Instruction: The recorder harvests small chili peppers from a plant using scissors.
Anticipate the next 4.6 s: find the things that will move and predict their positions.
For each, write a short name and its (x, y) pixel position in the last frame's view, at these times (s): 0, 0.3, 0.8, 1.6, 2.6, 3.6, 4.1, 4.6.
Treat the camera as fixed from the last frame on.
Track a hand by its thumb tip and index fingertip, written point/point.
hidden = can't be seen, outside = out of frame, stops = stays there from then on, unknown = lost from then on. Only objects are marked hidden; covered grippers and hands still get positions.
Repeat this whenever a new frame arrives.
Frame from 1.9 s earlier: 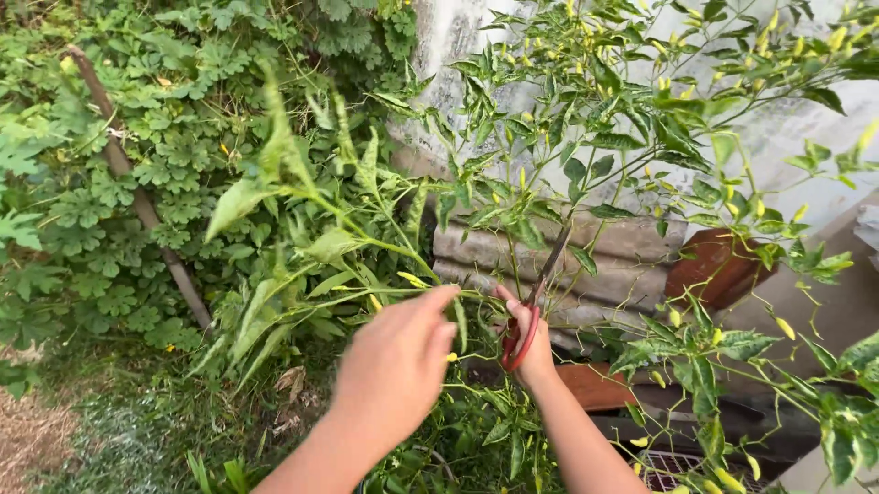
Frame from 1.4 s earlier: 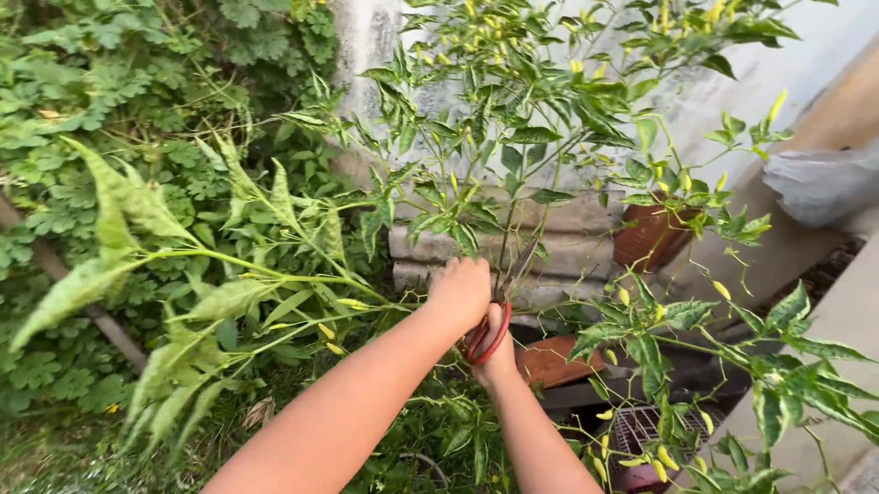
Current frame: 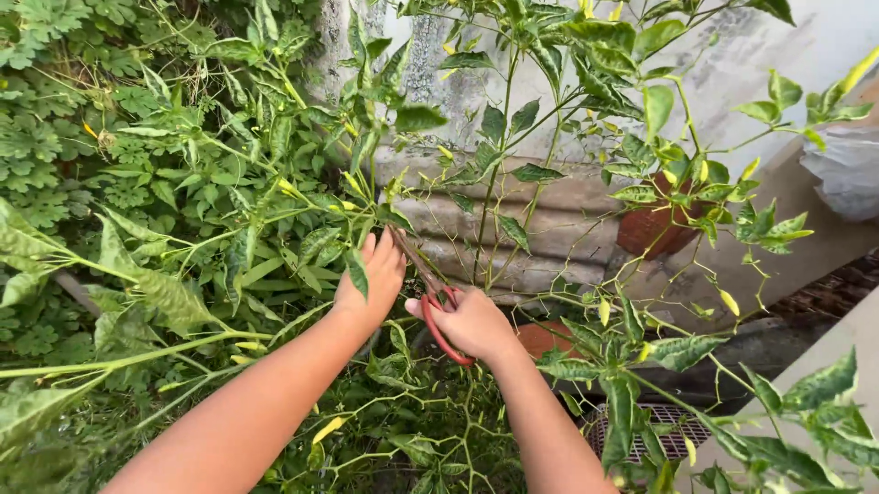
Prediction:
red-handled scissors: (433, 290) (426, 277) (422, 274) (486, 250) (545, 301) outside outside (863, 351)
left hand: (391, 280)/(398, 250) (390, 281)/(396, 252) (385, 280)/(390, 251) (406, 299)/(400, 293) (387, 285)/(395, 262) (453, 230)/(447, 211) (495, 246)/(486, 208) (668, 266)/(656, 238)
right hand: (410, 306)/(445, 324) (402, 286)/(439, 313) (403, 281)/(438, 308) (468, 245)/(481, 296) (537, 287)/(533, 334) outside (874, 329)/(851, 361) (851, 362)/(805, 368)

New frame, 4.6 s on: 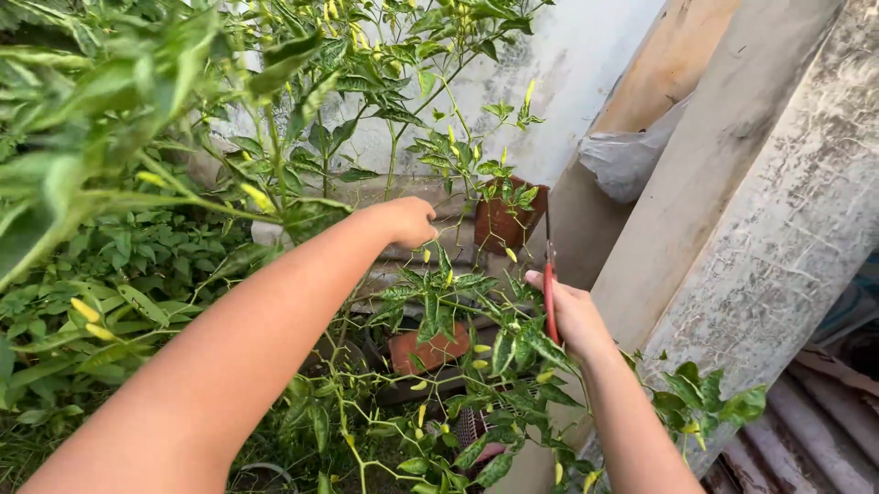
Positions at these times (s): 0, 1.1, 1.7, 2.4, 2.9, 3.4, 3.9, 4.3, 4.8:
red-handled scissors: (549, 268) (553, 336) (535, 358) (517, 334) (569, 338) (569, 353) (536, 382) (552, 370) (542, 382)
left hand: (434, 234)/(431, 217) (499, 241)/(502, 242) (470, 305)/(470, 295) (459, 313)/(466, 315) (456, 321)/(478, 300) (465, 321)/(484, 307) (468, 332)/(483, 314) (464, 331)/(489, 316) (456, 337)/(483, 311)
right hand: (536, 275)/(529, 291) (534, 340)/(529, 336) (506, 363)/(497, 353) (501, 335)/(506, 344) (549, 341)/(530, 341) (552, 357)/(539, 352) (515, 391)/(512, 370) (524, 381)/(517, 365) (513, 391)/(511, 384)

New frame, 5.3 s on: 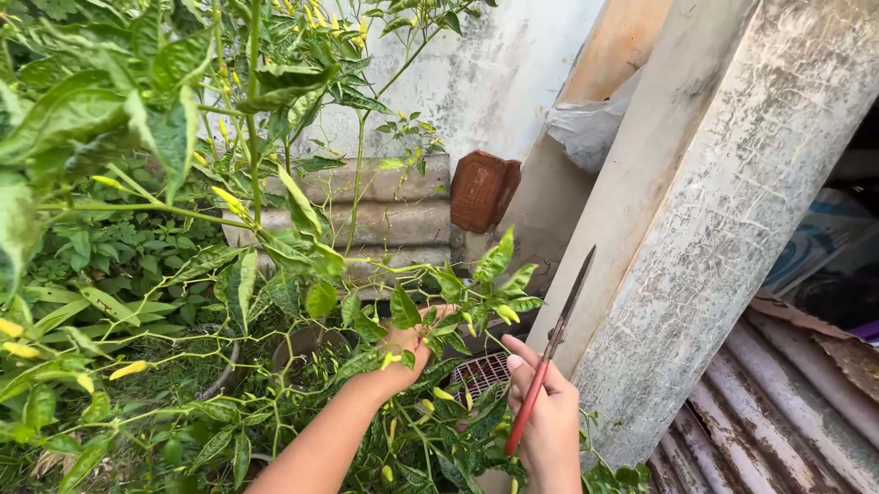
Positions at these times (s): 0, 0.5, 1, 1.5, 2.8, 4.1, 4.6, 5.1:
red-handled scissors: (549, 351) (581, 373) (580, 405) (557, 396) (553, 302) (146, 426) outside (43, 246)
left hand: (422, 338)/(451, 309) (421, 342)/(452, 312) (416, 339)/(439, 307) (399, 292)/(413, 284) (419, 250)/(433, 241) outside outside outside
right hand: (511, 361)/(508, 342) (555, 381)/(556, 403) (549, 421)/(564, 436) (531, 399)/(547, 433) (541, 299)/(540, 324) (107, 473)/(172, 492) outside/(52, 353) (12, 271)/(104, 270)

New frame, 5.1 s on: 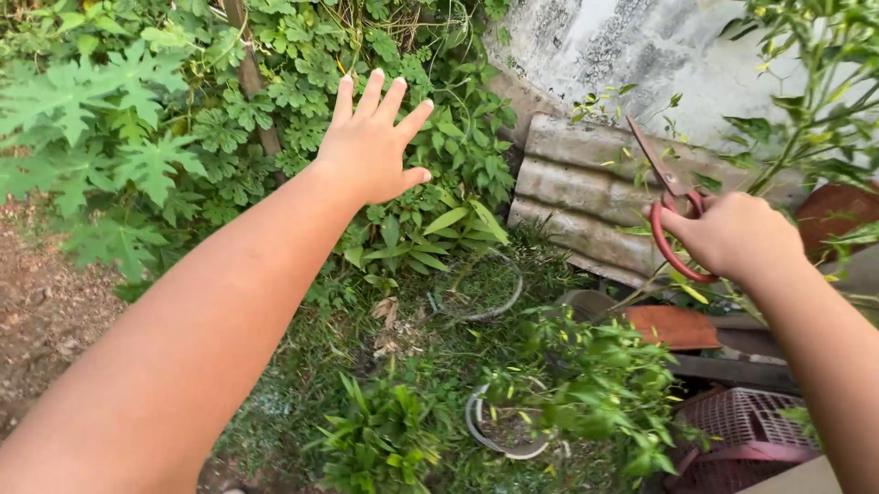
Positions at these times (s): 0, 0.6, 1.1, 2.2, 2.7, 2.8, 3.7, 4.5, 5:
red-handled scissors: (673, 196) (627, 186) (706, 170) (729, 128) (759, 112) (769, 114) (769, 122) (770, 111) (745, 140)
left hand: (426, 176)/(427, 99) (429, 144)/(451, 76) (529, 136)/(554, 76) (637, 110)/(668, 60) (645, 90)/(677, 47) (648, 82)/(681, 39) (671, 80)/(713, 36) (708, 96)/(732, 62) (835, 59)/(843, 53)
right hand: (655, 215)/(706, 238) (604, 196)/(643, 226) (671, 183)/(720, 220) (703, 128)/(736, 161) (736, 111)/(773, 138) (743, 112)/(783, 143) (746, 117)/(772, 164) (768, 93)/(720, 117) (765, 119)/(737, 125)

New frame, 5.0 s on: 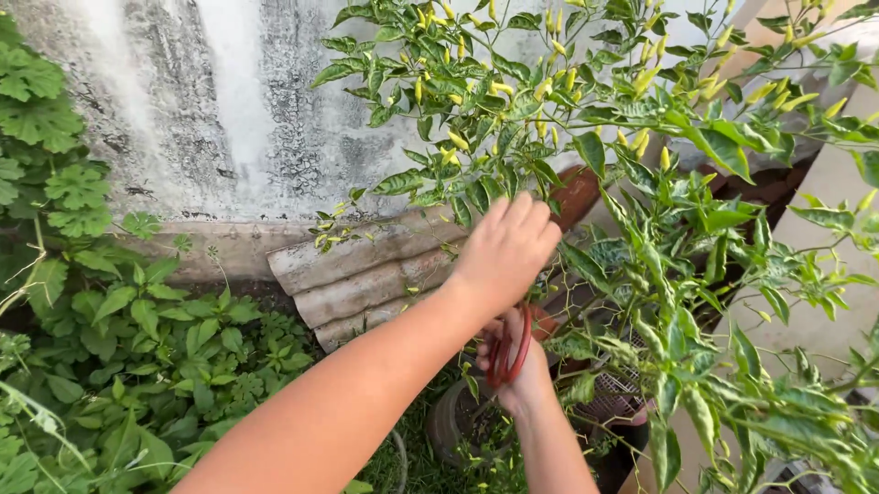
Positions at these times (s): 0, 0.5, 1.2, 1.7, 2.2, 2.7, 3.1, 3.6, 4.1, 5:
red-handled scissors: (511, 340) (501, 324) (532, 303) (534, 302) (469, 315) (430, 362) (459, 393) (469, 344) (532, 317) (441, 262)
left hand: (539, 244)/(541, 232) (456, 185)/(457, 156) (434, 220)/(434, 216) (398, 240)/(398, 227) (292, 272)/(310, 268) (361, 336)/(365, 329) (394, 367)/(391, 358) (389, 381)/(384, 365) (373, 366)/(373, 371) (390, 399)/(392, 360)
right hand: (511, 304)/(488, 315) (486, 315)/(463, 328) (516, 299)/(495, 311) (516, 297)/(499, 311) (450, 320)/(429, 328) (406, 358)/(384, 365) (456, 350)/(431, 343) (467, 346)/(452, 334) (503, 336)/(517, 334) (420, 283)/(398, 267)

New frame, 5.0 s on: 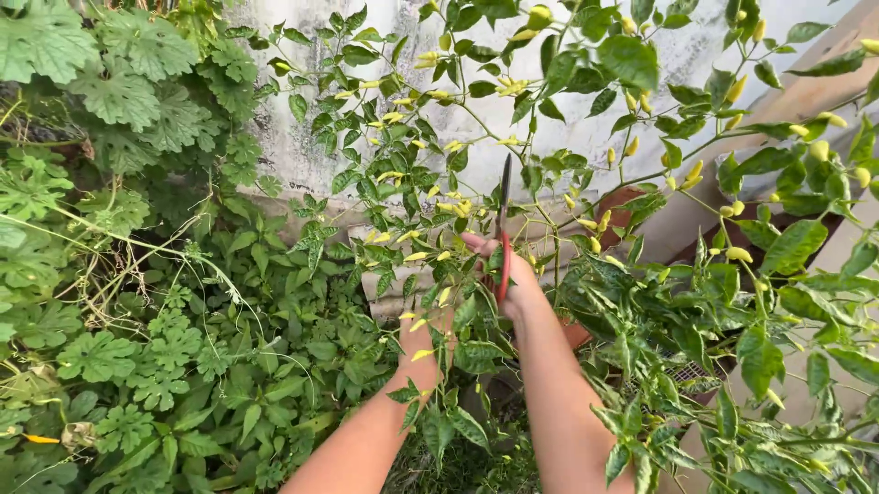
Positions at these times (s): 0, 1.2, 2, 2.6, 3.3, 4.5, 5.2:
red-handled scissors: (501, 236) (542, 257) (522, 291) (576, 283) (551, 274) (570, 282) (558, 269)
left hand: (442, 344)/(448, 315) (422, 261)/(429, 263) (516, 223)/(526, 214) (531, 236)/(540, 209) (529, 221)/(521, 212) (528, 224)/(518, 219) (535, 235)/(519, 241)
right hand: (482, 249)/(466, 237) (513, 266)/(504, 266) (500, 294)/(483, 298) (560, 287)/(586, 303) (537, 287)/(574, 296) (557, 285)/(559, 297) (541, 276)/(550, 277)

